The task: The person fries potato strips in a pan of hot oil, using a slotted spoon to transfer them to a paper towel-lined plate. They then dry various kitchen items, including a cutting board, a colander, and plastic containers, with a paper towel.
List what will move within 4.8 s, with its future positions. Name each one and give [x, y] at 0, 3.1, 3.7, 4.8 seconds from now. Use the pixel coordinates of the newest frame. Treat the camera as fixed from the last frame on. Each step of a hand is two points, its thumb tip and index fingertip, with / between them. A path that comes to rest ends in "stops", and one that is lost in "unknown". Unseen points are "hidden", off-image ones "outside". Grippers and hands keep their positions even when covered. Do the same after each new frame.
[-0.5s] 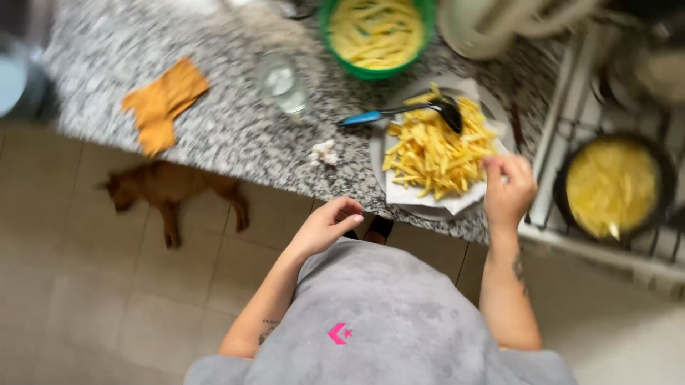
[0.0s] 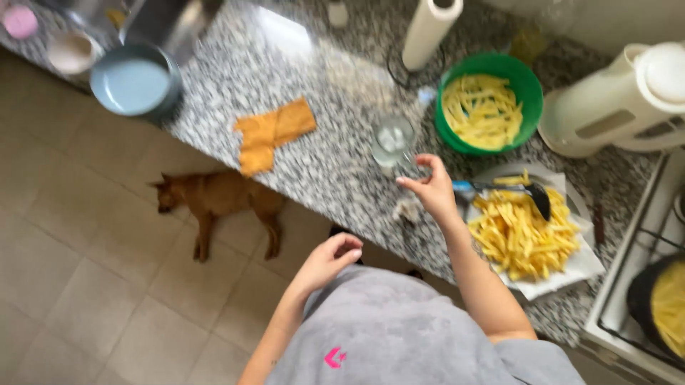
glass mug with ice: [392, 141] [437, 222] [410, 131] [418, 143]
left hand: [360, 254]/[361, 245] [335, 172]/[334, 150] stops
right hand: [399, 181]/[417, 160] [559, 284]/[516, 341] [403, 151]/[428, 165] [412, 160]/[426, 171]

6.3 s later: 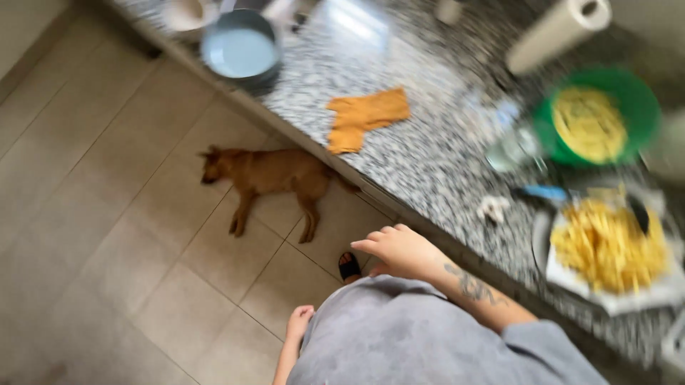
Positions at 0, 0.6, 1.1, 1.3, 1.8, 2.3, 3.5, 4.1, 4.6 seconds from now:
paper towel roll on wire holder: [554, 36] [554, 36] [462, 75] [458, 93] [485, 67] [512, 70] hidden hidden hidden
paper towel sheet: hidden hidden hidden hidden [395, 22] [381, 58] [191, 257] outside outside
left hand: [313, 308]/[314, 305] [380, 191]/[382, 189] [437, 114]/[420, 60] [444, 87]/[455, 61] [375, 39]/outside [394, 71]/[397, 72] [178, 301]/[188, 291] outside outside
right hand: [372, 275]/[355, 246] [572, 18]/outside [478, 25]/[464, 43] [463, 58]/[466, 71] [497, 27]/[485, 24] [537, 33]/[525, 32] [195, 286]/[193, 267] outside outside

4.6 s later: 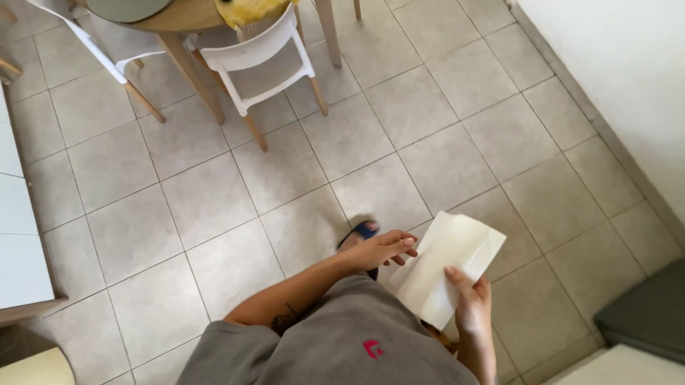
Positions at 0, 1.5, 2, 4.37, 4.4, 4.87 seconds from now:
paper towel sheet: [447, 265] outside hidden hidden hidden outside
left hand: [411, 239]/[416, 243] outside outside outside outside outside
right hand: [449, 269]/[448, 258] outside unknown

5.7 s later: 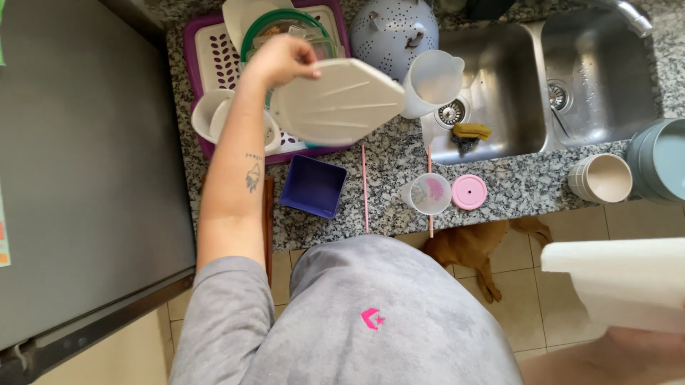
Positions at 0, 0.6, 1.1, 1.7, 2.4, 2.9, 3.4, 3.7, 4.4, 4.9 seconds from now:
paper towel sheet: [623, 281] [452, 91] [527, 59] [649, 94] [399, 114] [411, 139] [494, 123] [551, 154] [597, 204] [444, 110]
white plastic cutting board: [337, 102] [397, 49] [424, 98] [410, 89] [379, 132] [225, 265] [239, 233] [262, 233] stops
white cutlery holder: [219, 118] [219, 118] [219, 118] [219, 118] [219, 118] [219, 118] [219, 118] [241, 122] [232, 120] [232, 120]
pale blue colander: [394, 36] [394, 36] [394, 36] [394, 36] [394, 36] [394, 36] [394, 36] [394, 36] [404, 24] [417, 7]
left hand: [320, 75]/[312, 68] [328, 76]/[324, 52] [362, 116]/[362, 95] [367, 142]/[371, 114] [311, 177]/[334, 142] [183, 323]/[186, 308] [235, 257]/[194, 262] [247, 83]/[238, 75] [377, 103]/[373, 100] [390, 75]/[381, 67]
right hand: [682, 295]/outside [408, 163]/[427, 106] [530, 77]/[503, 68] outside [377, 154]/[372, 117] [423, 141]/[411, 123] [523, 118]/[520, 91] [589, 146]/[596, 136] [625, 197]/[626, 190] [446, 115]/[451, 103]

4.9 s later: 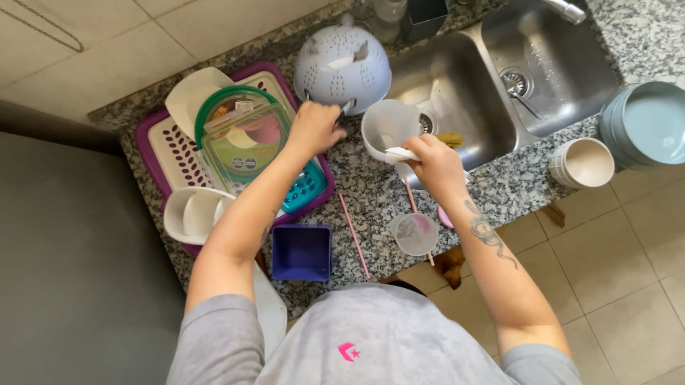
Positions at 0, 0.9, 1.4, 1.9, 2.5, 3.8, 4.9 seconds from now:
paper towel sheet: [400, 155] [381, 15] [409, 65] [321, 187] [351, 184] [341, 71] [387, 187]
pale blue colander: [342, 70] [337, 199] [366, 318] [360, 228] [323, 273] [357, 313] [325, 261]
left hand: [340, 126]/[329, 122] [193, 128]/[212, 176] [229, 179]/[224, 225] [265, 189]/[271, 206] [161, 190]/[194, 224] [357, 268]/[326, 227] [195, 221]/[264, 175]
right hand: [404, 158]/[405, 147] [330, 54]/[360, 1] [368, 108]/[324, 83] [313, 155]/[290, 127] [362, 202]/[355, 205] [371, 71]/[369, 78] [388, 232]/[369, 200]

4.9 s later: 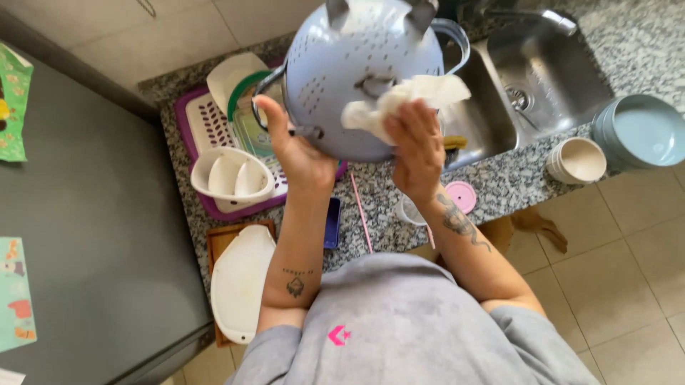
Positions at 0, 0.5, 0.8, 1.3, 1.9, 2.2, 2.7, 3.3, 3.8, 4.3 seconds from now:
paper towel sheet: [405, 103] [444, 46] [398, 41] [351, 57] [391, 99] [408, 26] [467, 61] [446, 78] [445, 121] [530, 157]
pale blue colander: [364, 77] [396, 114] [404, 131] [336, 83] [351, 81] [380, 113] [340, 77] [358, 98] [294, 112] [503, 78]
left hand: [253, 92]/[309, 70] [329, 130]/[340, 113] [329, 131]/[340, 123] [283, 108]/[292, 91] [280, 116]/[296, 98] [306, 131]/[315, 122] [349, 149]/[349, 155] [312, 179]/[258, 122] [296, 186]/[295, 166] [408, 183]/[361, 108]
right hand: [402, 146]/[389, 115] [457, 61]/[437, 34] [414, 42]/[391, 45] [392, 103]/[361, 64] [416, 128]/[414, 101] [427, 31]/[407, 21] [494, 35]/[471, 36] [430, 104]/[435, 98] [456, 117]/[438, 148] [537, 130]/[522, 130]

